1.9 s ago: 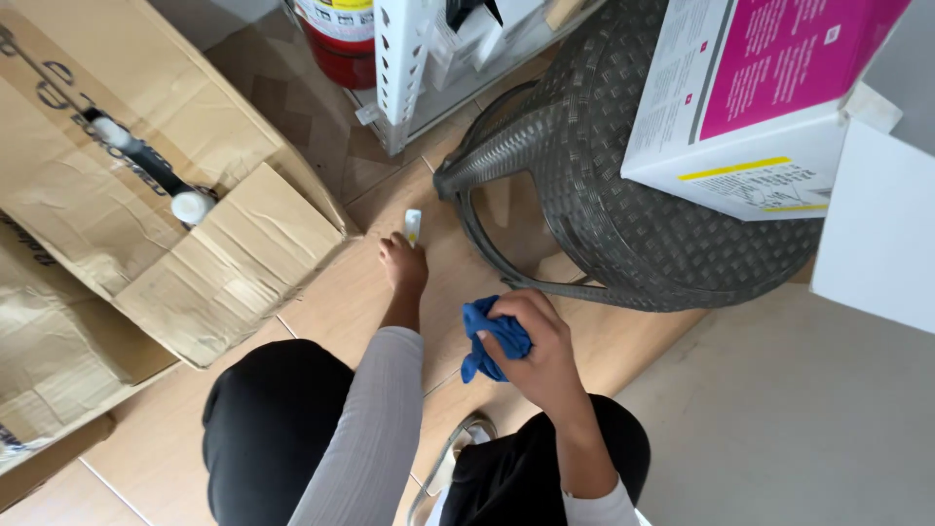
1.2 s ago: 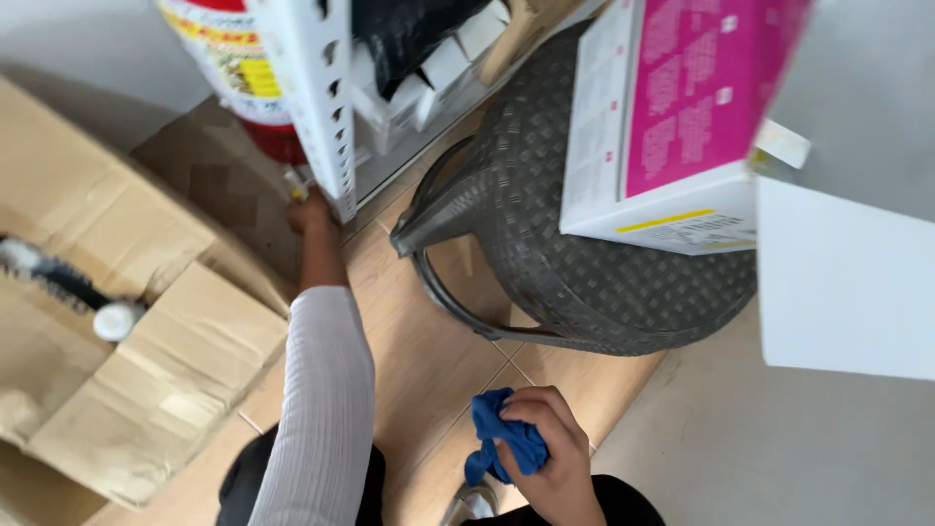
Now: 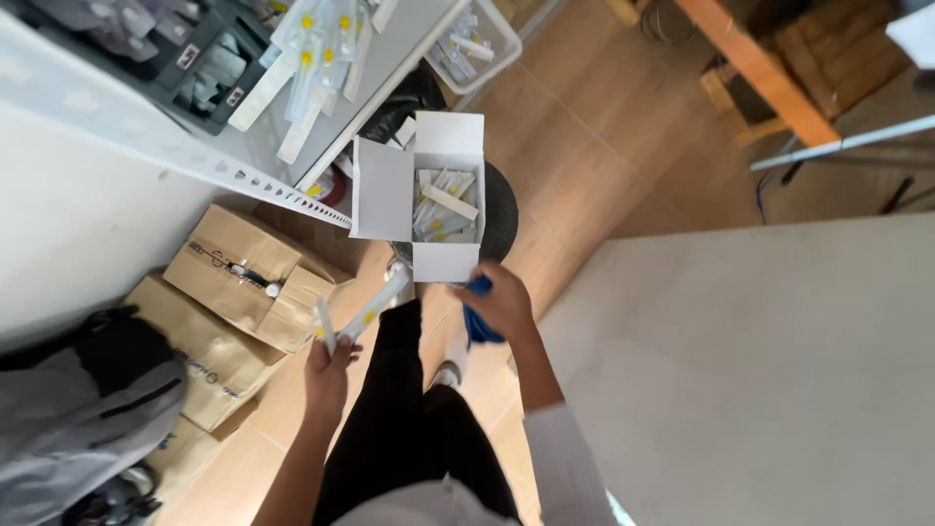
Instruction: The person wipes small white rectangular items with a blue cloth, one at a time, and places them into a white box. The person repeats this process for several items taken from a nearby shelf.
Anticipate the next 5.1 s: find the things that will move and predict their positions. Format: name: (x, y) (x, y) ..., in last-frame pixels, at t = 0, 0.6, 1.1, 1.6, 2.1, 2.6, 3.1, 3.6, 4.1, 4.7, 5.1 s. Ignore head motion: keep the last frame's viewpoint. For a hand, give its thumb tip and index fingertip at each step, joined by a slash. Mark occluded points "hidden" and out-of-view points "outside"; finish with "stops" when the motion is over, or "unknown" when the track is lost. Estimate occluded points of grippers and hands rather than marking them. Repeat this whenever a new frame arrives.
blue cloth: (479, 314) (465, 321) (446, 329) (504, 290) (527, 317) (553, 266) (545, 281) (368, 458) (329, 371) (565, 268) (591, 329)
white needle packet with yellow hub: (324, 324) (304, 336) (299, 329) (345, 263) (363, 224) (327, 218) (287, 190) (282, 111) (291, 118) (407, 212) (427, 225)
white needle packet with yellow hub: (373, 310) (424, 305) (448, 283) (592, 275) hidden hidden hidden hidden hidden hidden (514, 128)
left hand: (342, 337)/(344, 336) (328, 360)/(329, 362) (325, 355)/(325, 358) (370, 316)/(374, 297) (406, 281)/(419, 259) (383, 254)/(387, 245) (327, 207)/(354, 201) (345, 152)/(377, 118) (361, 158)/(414, 143) (433, 235)/(446, 221) (426, 212)/(429, 194)
right hand: (450, 290)/(475, 282) (445, 298)/(463, 274) (426, 303)/(433, 277) (485, 277)/(509, 248) (501, 263)/(519, 234) (535, 233)/(559, 204) (572, 237)/(627, 178) (296, 471)/(345, 401) (280, 349)/(339, 309) (554, 241)/(585, 222) (589, 301)/(610, 293)

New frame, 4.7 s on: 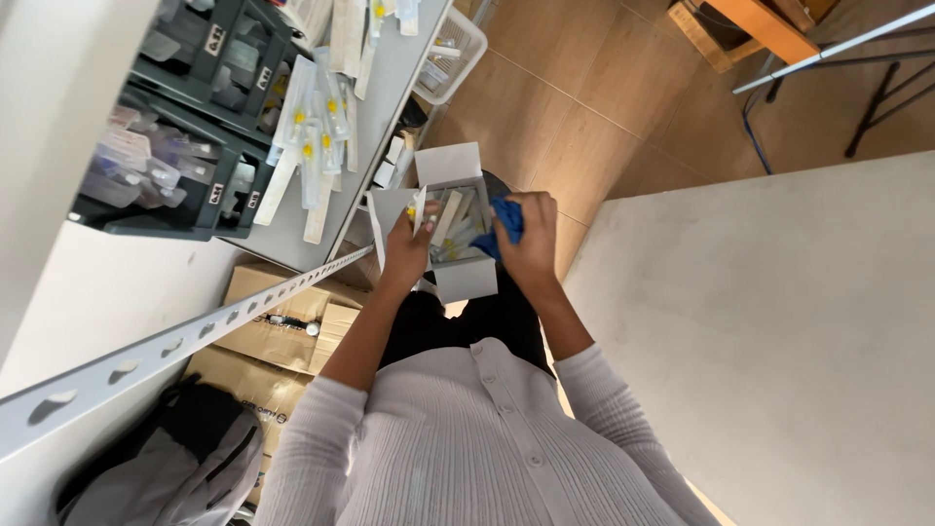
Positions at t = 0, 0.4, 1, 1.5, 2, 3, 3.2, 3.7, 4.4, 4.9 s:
blue cloth: (503, 226) (536, 255) (476, 237) (466, 248) (416, 310) (429, 279) (438, 267) (437, 278) (553, 245) (560, 254)
white needle packet with yellow hub: (412, 213) (423, 221) (444, 235) (441, 296) (400, 220) (457, 207) (469, 200) (465, 221) (452, 199) hidden
white needle packet with yellow hub: (421, 207) (426, 188) hidden hidden hidden hidden hidden hidden hidden hidden
left hand: (432, 222)/(437, 212) (430, 199)/(429, 186) (444, 233)/(457, 215) (435, 251)/(446, 197) (379, 200)/(395, 160) (395, 246)/(426, 242) (415, 254)/(439, 250) (410, 249)/(428, 233) (446, 190)/(444, 183) (458, 205)/(464, 183)
right hand: (494, 213)/(506, 198) (531, 238)/(543, 230) (461, 236)/(473, 209) (449, 211)/(457, 198) (389, 327)/(406, 286) (407, 283)/(421, 266) (410, 254)/(427, 252) (414, 262)/(426, 258) (557, 223)/(563, 223) (550, 246)/(558, 241)

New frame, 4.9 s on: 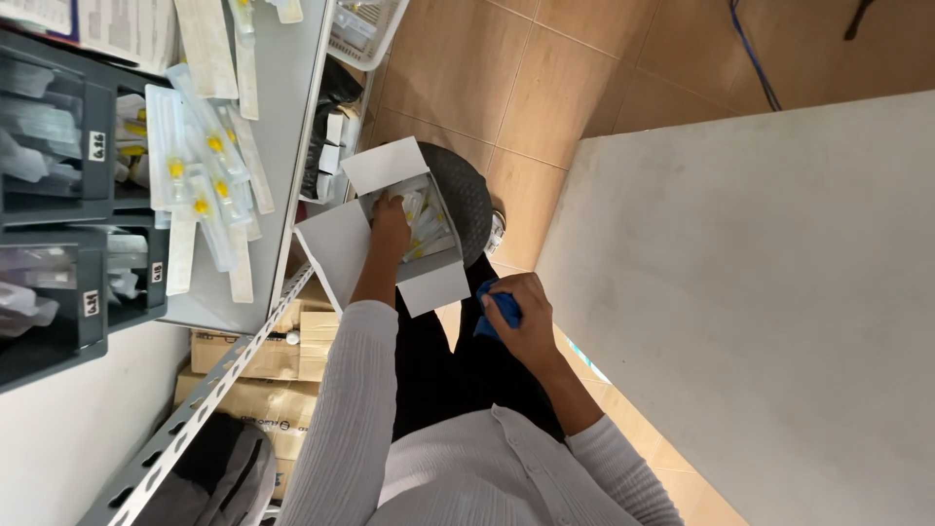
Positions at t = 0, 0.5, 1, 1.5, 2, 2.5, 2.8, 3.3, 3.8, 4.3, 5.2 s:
blue cloth: (498, 307) (499, 300) (499, 309) (492, 320) (448, 337) (413, 334) (415, 331) (357, 334) (340, 370) (415, 305) (274, 483)
white needle packet with yellow hub: hidden hidden hidden hidden hidden (197, 159) (210, 140) (297, 214) (374, 264) (360, 351) (332, 349)
left hand: (399, 222)/(402, 196) (412, 225)/(399, 213) (407, 210)/(399, 206) (426, 245)/(419, 231) (274, 282)/(254, 262) (251, 195)/(209, 174) (242, 169)/(208, 153) (289, 252)/(292, 228) (356, 331)/(364, 297) (337, 388)/(320, 326) (303, 412)/(259, 368)
right hand: (486, 298)/(494, 293) (485, 293)/(492, 285) (486, 302)/(492, 293) (478, 313)/(484, 303) (437, 312)/(442, 308) (404, 304)/(409, 300) (405, 297)/(412, 294) (345, 310)/(351, 301) (319, 355)/(324, 355) (410, 276)/(421, 272) (252, 473)/(252, 472)

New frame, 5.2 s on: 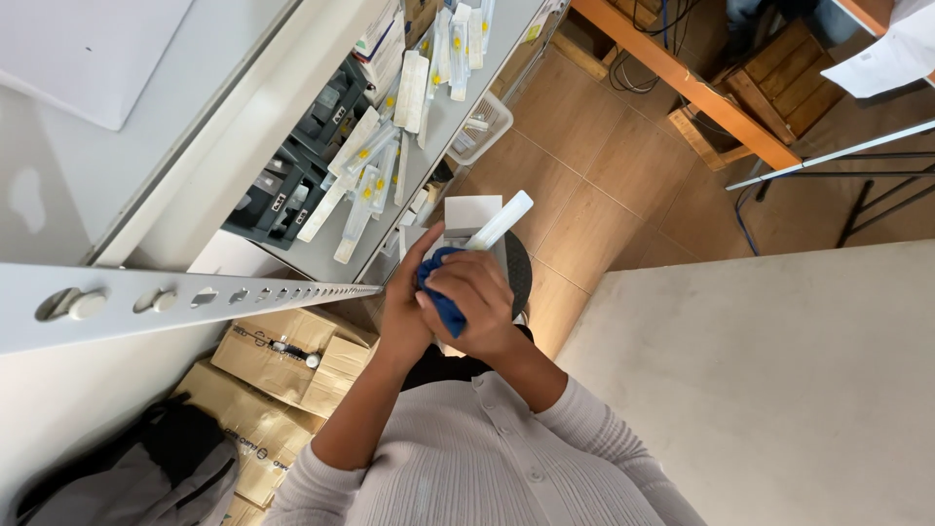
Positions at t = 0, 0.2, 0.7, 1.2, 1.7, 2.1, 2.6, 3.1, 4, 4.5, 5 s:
blue cloth: (441, 292) (499, 245) (495, 256) (564, 277) (556, 283) (530, 261) (520, 254) (519, 239) (493, 236) (489, 236) (471, 264)
white needle packet with yellow hub: (492, 229) (465, 267) (463, 264) (462, 240) hidden hidden hidden hidden hidden hidden hidden
white needle packet with yellow hub: hidden hidden hidden hidden hidden (413, 108) (410, 113) (439, 160) (469, 237) (457, 231) (444, 258)
left hand: (446, 279)/(442, 226) (443, 277)/(435, 242) (441, 265)/(435, 236) (451, 241)/(459, 235) (474, 210)/(479, 197) (431, 202)/(436, 187) (413, 141)/(390, 132) (425, 194)/(421, 200) (437, 259)/(432, 266) (447, 248)/(445, 232) (422, 248)/(452, 246)
right hand: (424, 285)/(438, 271) (491, 217)/(499, 214) (489, 229)/(495, 225) (565, 252)/(574, 252) (551, 263)/(559, 260) (522, 244)/(531, 238) (508, 239)/(518, 231) (514, 220)/(522, 214) (487, 211)/(496, 202) (474, 235)/(502, 204) (447, 269)/(472, 246)

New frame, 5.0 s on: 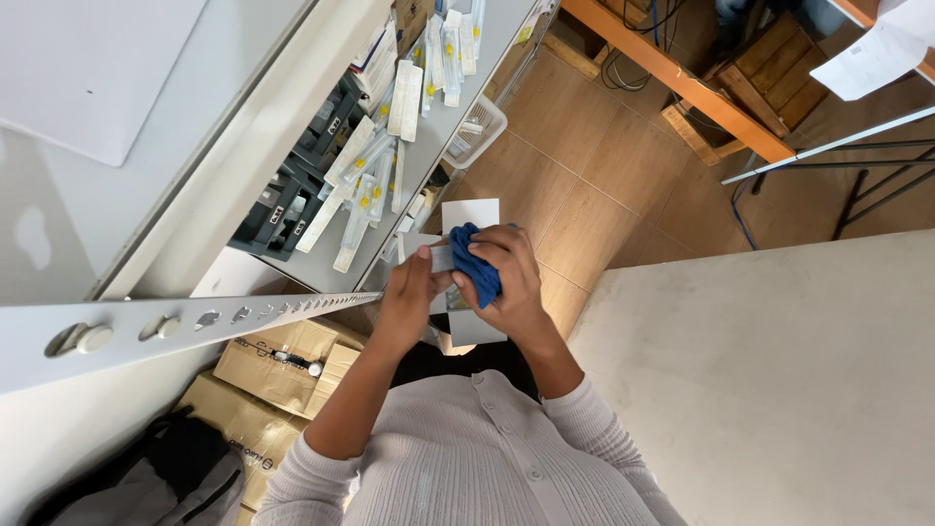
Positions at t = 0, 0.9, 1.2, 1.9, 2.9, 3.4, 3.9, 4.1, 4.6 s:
blue cloth: (473, 263) (466, 264) (558, 249) (532, 258) (487, 252) (486, 256) (511, 240) (533, 241) (479, 306)
white needle packet with yellow hub: (446, 257) (441, 271) (464, 251) hidden hidden hidden hidden hidden hidden
white needle packet with yellow hub: (358, 212) (358, 212) (358, 212) (358, 212) (437, 233) (454, 277) (471, 267) (482, 273) (475, 253)
left hand: (423, 248)/(453, 244) (420, 262)/(443, 258) (429, 248)/(445, 247) (466, 283)/(470, 276) (430, 252)/(421, 234) (459, 288)/(467, 273) (447, 292)/(462, 268) (450, 293)/(465, 267) (471, 267)/(474, 248)
right hand: (449, 268)/(474, 245) (453, 255)/(469, 245) (554, 235)/(567, 230) (529, 247)/(540, 237) (481, 243)/(491, 233) (469, 241)/(481, 237) (503, 219)/(514, 216) (540, 220)/(542, 214) (467, 313)/(489, 285)

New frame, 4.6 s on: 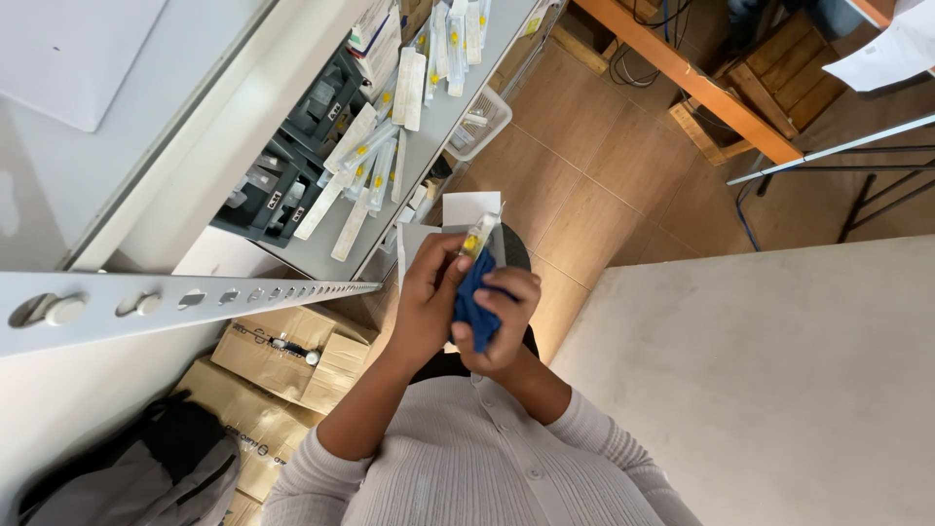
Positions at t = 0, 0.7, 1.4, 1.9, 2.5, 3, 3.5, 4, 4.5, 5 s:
blue cloth: (476, 300) (489, 275) (545, 235) (520, 244) (508, 250) (485, 219) (514, 224) (544, 204) (483, 253) (474, 256)
white needle packet with yellow hub: (473, 245) (491, 246) (453, 243) hidden hidden hidden hidden hidden hidden hidden
white needle packet with yellow hub: hidden hidden hidden (378, 155) (375, 148) (448, 233) (474, 266) (475, 242) (447, 239) (445, 260)
left hand: (469, 260)/(473, 240) (465, 271)/(481, 249) (447, 252)/(439, 232) (403, 232)/(402, 217) (384, 186)/(378, 178) (439, 247)/(430, 247) (452, 274)/(446, 278) (427, 256)/(423, 261) (437, 238)/(467, 233) (428, 252)/(452, 251)
right hand: (464, 306)/(487, 278) (468, 280)/(481, 276) (541, 223)/(550, 214) (514, 229)/(520, 218) (502, 235)/(508, 224) (480, 207)/(488, 195) (509, 210)/(521, 199) (551, 189)/(560, 178) (470, 252)/(492, 225) (467, 256)/(477, 236)

